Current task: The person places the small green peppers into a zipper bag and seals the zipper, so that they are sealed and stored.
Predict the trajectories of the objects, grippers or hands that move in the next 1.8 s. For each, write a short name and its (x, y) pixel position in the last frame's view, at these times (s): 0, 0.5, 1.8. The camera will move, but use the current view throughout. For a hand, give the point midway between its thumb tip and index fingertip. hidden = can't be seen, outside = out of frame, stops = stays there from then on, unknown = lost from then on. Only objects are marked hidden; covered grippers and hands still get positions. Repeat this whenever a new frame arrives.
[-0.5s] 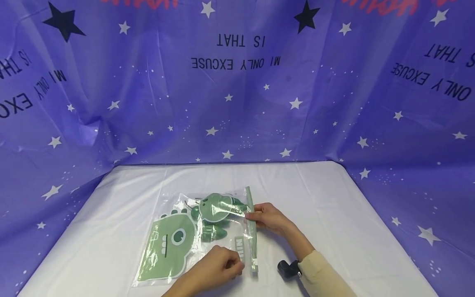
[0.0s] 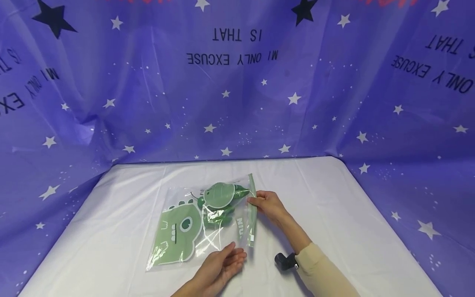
clear zipper bag with green dinosaur print, containing green peppers: (204, 222) (207, 212) (208, 214)
left hand: (239, 249) (238, 240) (245, 251)
right hand: (246, 201) (249, 217) (254, 220)

